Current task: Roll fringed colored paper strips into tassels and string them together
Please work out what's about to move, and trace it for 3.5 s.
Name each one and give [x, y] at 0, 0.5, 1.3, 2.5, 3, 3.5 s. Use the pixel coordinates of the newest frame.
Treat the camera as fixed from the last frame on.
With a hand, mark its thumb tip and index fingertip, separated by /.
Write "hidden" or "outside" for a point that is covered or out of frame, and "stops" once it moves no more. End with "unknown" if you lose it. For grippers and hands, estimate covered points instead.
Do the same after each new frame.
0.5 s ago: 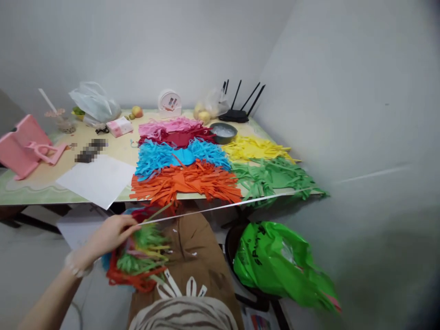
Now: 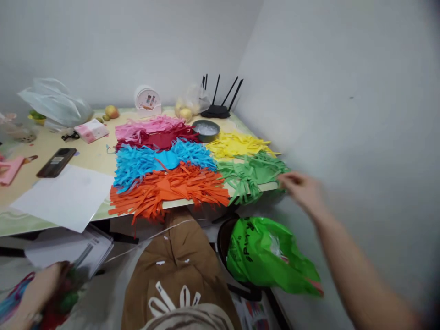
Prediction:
multicolored paper tassel bundle: [48, 298] [156, 248] [153, 247] [149, 247] [149, 263] [151, 256]
white ribbon: [162, 233] [174, 223] [157, 248] [147, 257] [151, 256] hidden
left hand: [69, 270]/[69, 276] [159, 243]/[160, 249] [125, 247]/[127, 258] [108, 270]/[112, 278] [134, 265]/[136, 281] [162, 290]/[165, 292]

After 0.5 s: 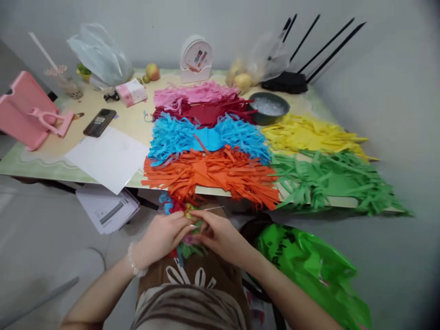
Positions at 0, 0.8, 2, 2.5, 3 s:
multicolored paper tassel bundle: [187, 229] [186, 230] [182, 228] [181, 244] [178, 231]
white ribbon: [210, 210] [190, 232] [179, 237] [183, 238] hidden
left hand: [192, 226]/[190, 230] [160, 224]/[161, 235] [142, 238]/[144, 244] [166, 242]/[166, 254] [185, 264]/[187, 266]
right hand: [195, 235]/[189, 222] [204, 245]/[201, 231] [209, 234]/[210, 239] [195, 240]/[205, 256] [174, 249]/[178, 258]

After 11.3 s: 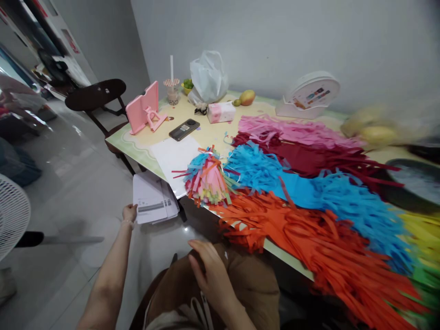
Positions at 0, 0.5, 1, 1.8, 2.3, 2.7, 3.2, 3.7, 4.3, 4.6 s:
white cardboard packaging envelope: [153, 199] [153, 198] [138, 188] [331, 305] outside outside [294, 302] [276, 249] [271, 270] [277, 273]
left hand: [139, 205]/[136, 205] [139, 202]/[135, 201] [122, 235]/[117, 228] unknown
right hand: [194, 257]/[187, 246] [199, 266]/[191, 256] [220, 268]/[218, 246] outside/[296, 298] outside outside/[358, 325] [423, 313]/[385, 323] [317, 280]/[294, 274] [331, 289]/[358, 278] [341, 289]/[357, 286]

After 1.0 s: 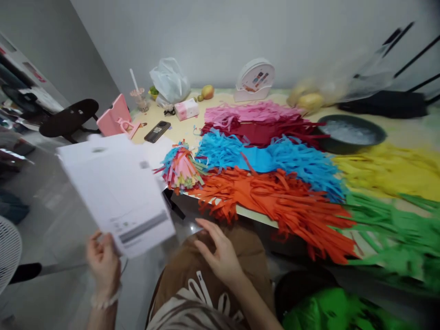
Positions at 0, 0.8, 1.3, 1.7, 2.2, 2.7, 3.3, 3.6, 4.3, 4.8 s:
white cardboard packaging envelope: [118, 192] [239, 220] [319, 279] [292, 239] [250, 246] [240, 213] [240, 232] [242, 231] [243, 238] [242, 239]
right hand: [199, 240]/[197, 223] [267, 269]/[260, 245] [300, 279]/[295, 256] [333, 260]/[298, 247] [325, 220]/[312, 239] [269, 225]/[258, 228] [280, 229]/[299, 215] [283, 224]/[295, 220] [290, 224]/[298, 229] [289, 223]/[299, 227]

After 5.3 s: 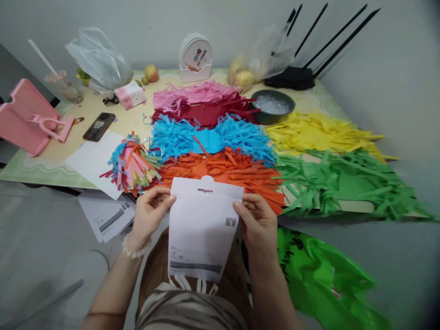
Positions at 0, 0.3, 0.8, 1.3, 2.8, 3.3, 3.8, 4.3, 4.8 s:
white cardboard packaging envelope: [203, 229] [201, 239] [195, 242] [196, 246] [188, 232] [181, 222] [170, 229] [168, 231] [168, 238]
left hand: [175, 197]/[173, 194] [171, 202]/[181, 208] [188, 206]/[197, 202] [189, 217]/[192, 217] [189, 193]/[189, 203] [178, 194]/[172, 190] [171, 201]/[164, 208] [169, 203]/[165, 212] [173, 215]/[173, 221]
right hand: [234, 204]/[237, 200] [237, 207]/[229, 212] [225, 215]/[215, 215] [224, 220]/[212, 223] [208, 216]/[207, 199] [210, 211]/[211, 207] [209, 217]/[208, 204] [208, 218]/[197, 209] [186, 228]/[193, 237]

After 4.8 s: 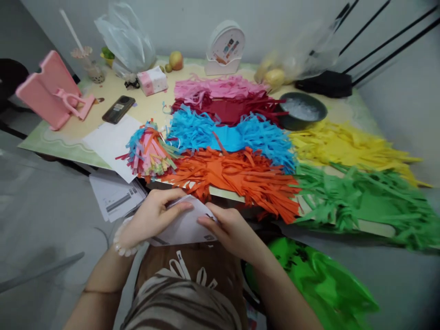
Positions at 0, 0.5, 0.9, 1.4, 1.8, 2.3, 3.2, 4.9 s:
white cardboard packaging envelope: [180, 225] [112, 228] [93, 207] [98, 208] [98, 207] [99, 207] [103, 212] [81, 159]
left hand: [189, 204]/[186, 210] [117, 207]/[119, 220] [111, 186]/[114, 193] [113, 185]/[118, 191] [112, 184]/[116, 191] [112, 182]/[118, 189] [70, 198]/[81, 193] [51, 161]/[44, 152]
right hand: [199, 218]/[204, 227] [130, 187]/[129, 189] [113, 155]/[104, 152] [112, 164]/[104, 161] [111, 164]/[102, 160] [110, 163]/[100, 160] [90, 193]/[95, 174] [109, 162]/[90, 157]

